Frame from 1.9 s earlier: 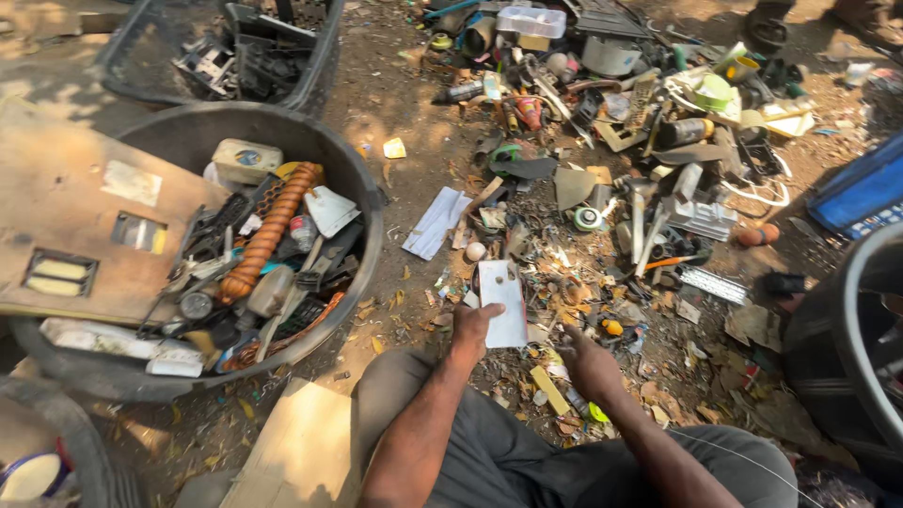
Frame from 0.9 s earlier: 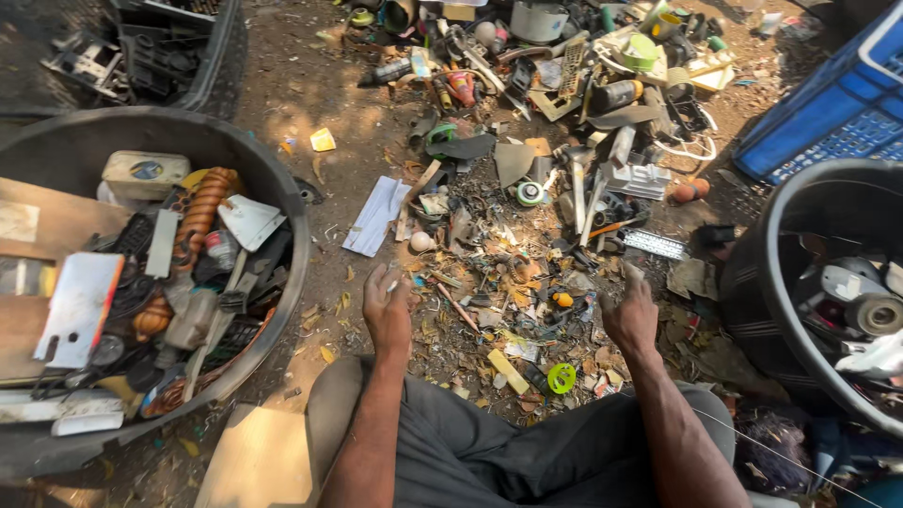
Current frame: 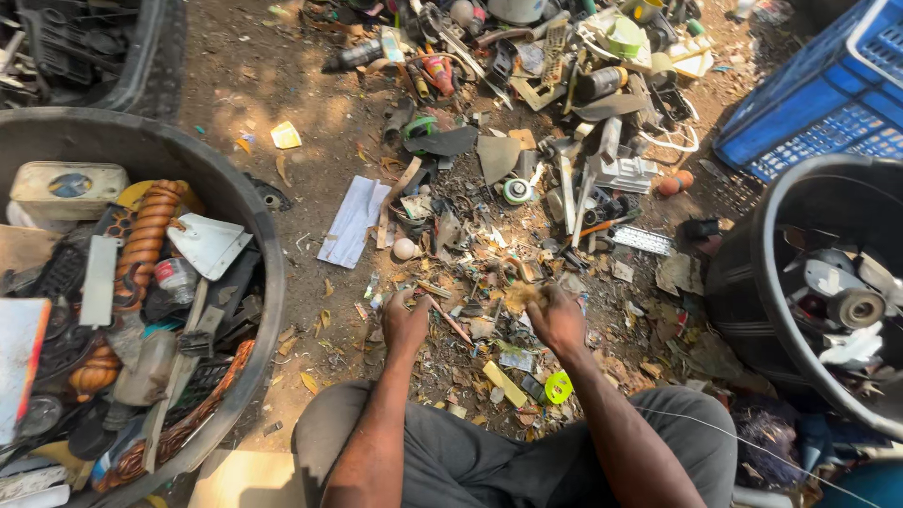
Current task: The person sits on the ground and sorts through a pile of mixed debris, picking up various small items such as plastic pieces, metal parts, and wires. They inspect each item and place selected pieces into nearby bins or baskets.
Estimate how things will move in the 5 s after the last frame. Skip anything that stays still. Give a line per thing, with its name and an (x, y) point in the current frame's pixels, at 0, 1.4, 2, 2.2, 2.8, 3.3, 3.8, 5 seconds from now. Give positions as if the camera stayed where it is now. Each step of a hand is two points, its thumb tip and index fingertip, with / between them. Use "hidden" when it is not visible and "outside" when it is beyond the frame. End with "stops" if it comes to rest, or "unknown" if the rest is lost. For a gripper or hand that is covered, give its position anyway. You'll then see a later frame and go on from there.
lime green plastic wheel: (559, 387) (575, 389) (476, 346) (485, 353) (465, 325) (449, 303) (457, 305) (456, 306)
flat yellow plastic bar: (504, 382) (504, 382) (504, 382) (504, 382) (486, 331) (473, 339) (489, 300) (440, 318)
small dark grey plastic plate: (533, 387) (533, 387) (514, 364) (507, 357) hidden hidden (450, 318) hidden
left hand: (430, 300)/(413, 292) (481, 332)/(476, 323) (495, 327)/(496, 324) (495, 333)/(496, 335) (480, 318)/(484, 311) (456, 308)/(451, 284) (446, 288)/(453, 286) (445, 289)/(449, 281)
right hand: (536, 304)/(542, 296) (587, 372)/(579, 362) (554, 373)/(560, 378) (524, 361)/(524, 346) (505, 332)/(510, 330) (513, 356)/(516, 341) (501, 297)/(507, 286) (508, 313)/(511, 311)

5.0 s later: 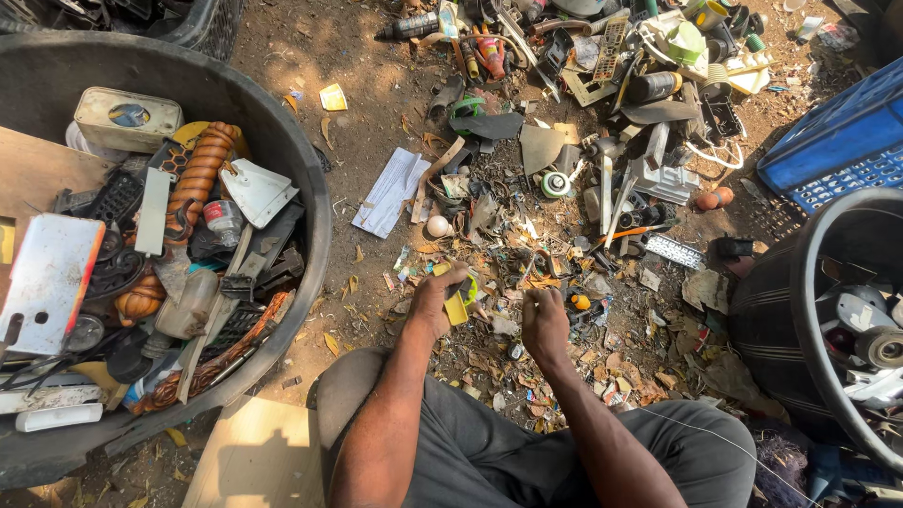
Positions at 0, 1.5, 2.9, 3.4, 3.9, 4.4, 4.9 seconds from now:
lime green plastic wheel: (468, 289) (206, 296) (216, 253) stops
flat yellow plastic bar: (451, 301) (179, 247) (286, 250) stops
white light bulb: (437, 226) (437, 226) (437, 226) (437, 226) (496, 316) (529, 332) (199, 291)
left hand: (463, 271)/(466, 264) (229, 261)/(191, 233) (424, 265)/(417, 254) (452, 262)/(445, 241) (475, 283)/(462, 280) (410, 257)/(407, 254) (427, 284)/(428, 288)
right hand: (521, 301)/(523, 300) (561, 332)/(566, 308) (497, 329)/(495, 331) (504, 315)/(500, 327) (512, 307)/(506, 318) (524, 307)/(520, 312) (392, 243)/(390, 226)

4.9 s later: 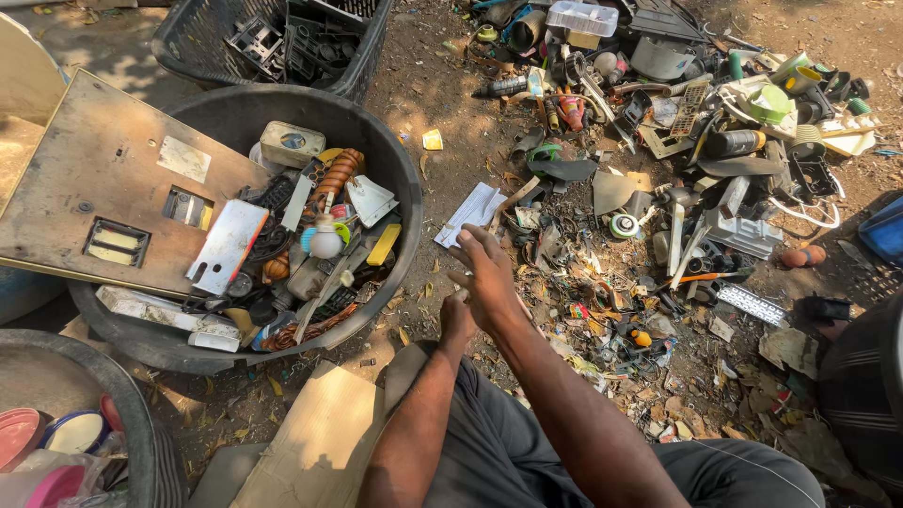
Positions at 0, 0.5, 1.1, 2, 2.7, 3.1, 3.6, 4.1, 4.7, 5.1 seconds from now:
beige plastic stick: hidden (589, 347) (817, 421) outside outside (466, 321) hidden hidden hidden hidden
long thin white wire: (762, 468) (762, 468) (762, 468) (762, 468) (762, 468) (816, 415) (880, 352) hidden hidden hidden
left hand: (491, 292)/(492, 296) (545, 350)/(547, 347) (523, 324)/(518, 323) (529, 326)/(525, 324) (560, 333)/(559, 330) (508, 299)/(508, 300) (556, 306)/(552, 305) (543, 320)/(545, 322) (553, 319)/(557, 332) (561, 315)/(559, 318)
right hand: (468, 237)/(468, 229) (608, 366)/(605, 364) (829, 454)/(807, 447) outside outside (514, 343)/(503, 345) (771, 329)/(776, 344) (625, 342)/(621, 344) (599, 339)/(592, 348) (545, 360)/(561, 331)

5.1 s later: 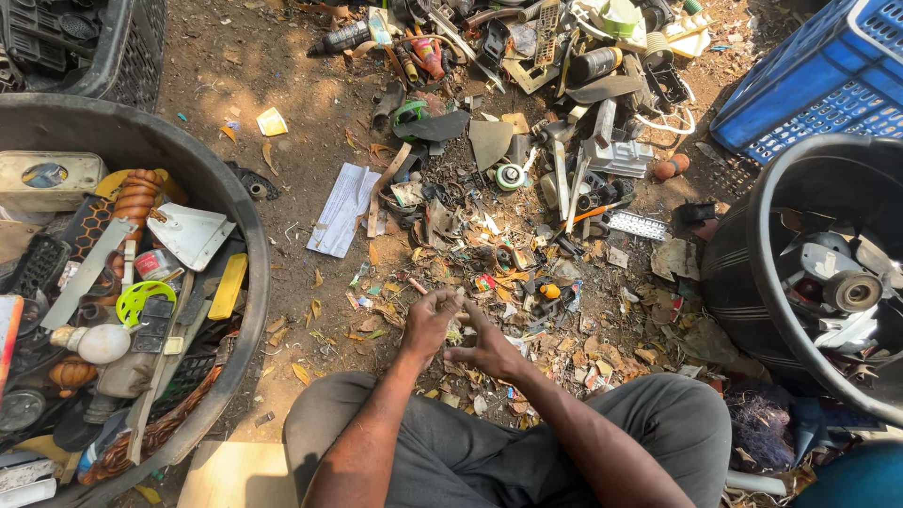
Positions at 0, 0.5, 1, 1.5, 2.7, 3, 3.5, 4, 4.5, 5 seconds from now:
orange toothbrush: (591, 213) (591, 213) (591, 213) (591, 213) (591, 213) (591, 213) (444, 353) (507, 289) (397, 289) outside
small cream pipe fitting: hidden hidden hidden hidden (421, 338) (425, 332) (432, 322) (440, 311) hidden hidden
left hand: (459, 297)/(459, 298) (471, 305)/(470, 304) (411, 278)/(411, 276) (425, 272)/(419, 276) (423, 319)/(424, 314) (380, 296)/(361, 281) (409, 297)/(401, 283) (453, 319)/(454, 296) (415, 292)/(417, 307) outside
right hand: (455, 346)/(465, 308) (471, 329)/(472, 311) (551, 269)/(545, 275) (621, 244)/(623, 230) (512, 337)/(507, 316) (532, 305)/(534, 289) (469, 358)/(474, 358) (513, 311)/(516, 305) (477, 336)/(462, 331) (483, 335)/(470, 320)

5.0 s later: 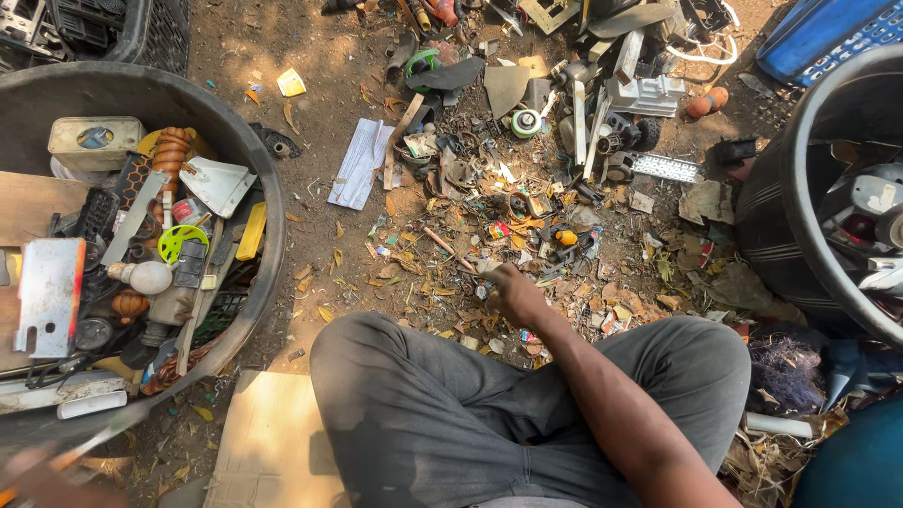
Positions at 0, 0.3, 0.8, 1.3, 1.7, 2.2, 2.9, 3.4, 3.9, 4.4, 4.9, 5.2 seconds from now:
small cream pipe fitting: hidden hidden hidden (486, 275) (467, 272) (463, 267) (474, 289) hidden hidden hidden hidden (459, 269)
small round black part: hidden hidden hidden (560, 260) (533, 300) hidden hidden hidden hidden hidden hidden hidden
flat brown strip: hidden hidden hidden hidden hidden hidden hidden hidden (561, 298) (582, 301) (604, 304) (604, 304)
short white cable piece: hidden hidden hidden hidden hidden hidden hidden hidden hidden (507, 282) (529, 249) (543, 228)
left hand: (89, 430)/(103, 428) (134, 440)/(126, 450) (459, 291)/(452, 288) (490, 288)/(483, 258) (476, 276)/(459, 246) (476, 270)/(456, 249) (476, 259)/(483, 263) (422, 245)/(423, 242) (435, 246)/(436, 241) (441, 245)/(443, 242) (455, 259)/(458, 243) (451, 234)/(468, 242)
right hand: (495, 293)/(482, 278) (481, 298)/(476, 285) (555, 258)/(552, 253) (554, 245)/(555, 245) (537, 263)/(525, 267) outside/(852, 283) (566, 249)/(563, 253) (480, 284)/(491, 271) (571, 277)/(572, 283) (543, 280)/(549, 282) (504, 293)/(504, 281) (549, 251)/(548, 233)

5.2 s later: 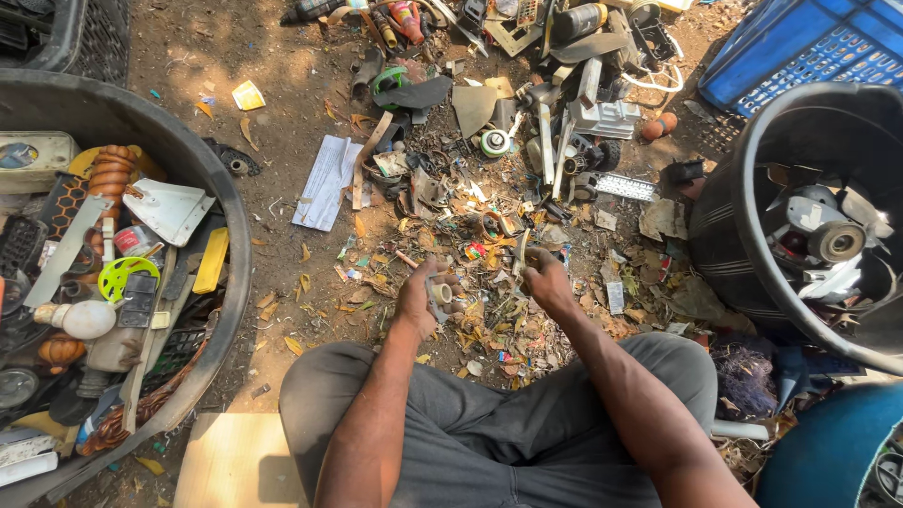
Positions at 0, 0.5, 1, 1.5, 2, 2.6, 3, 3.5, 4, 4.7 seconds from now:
pale pink pen: (406, 260) (406, 260) (406, 260) (406, 260) (432, 274) (381, 262) (332, 265) (314, 249) (345, 244) (385, 255)
small cream pipe fitting: (440, 294) (440, 293) (440, 293) (440, 293) (419, 309) hidden hidden hidden hidden hidden
short white cable piece: (522, 250) (513, 243) (504, 236) stops
left hand: (432, 259)/(448, 265) (468, 285)/(465, 282) (395, 270)/(392, 256) (443, 263)/(445, 266) (420, 267)/(416, 267) (400, 256)/(399, 262) (347, 255)/(352, 257) (329, 242)/(334, 244) (359, 242)/(362, 244) (395, 248)/(393, 252)
right hand: (529, 272)/(526, 253) (451, 316)/(454, 295) (490, 270)/(498, 246) (477, 277)/(474, 279) (465, 295)/(465, 298) (444, 299)/(445, 300) (415, 259)/(411, 241) (364, 279)/(369, 252) (480, 364)/(456, 339) (602, 319)/(608, 317)

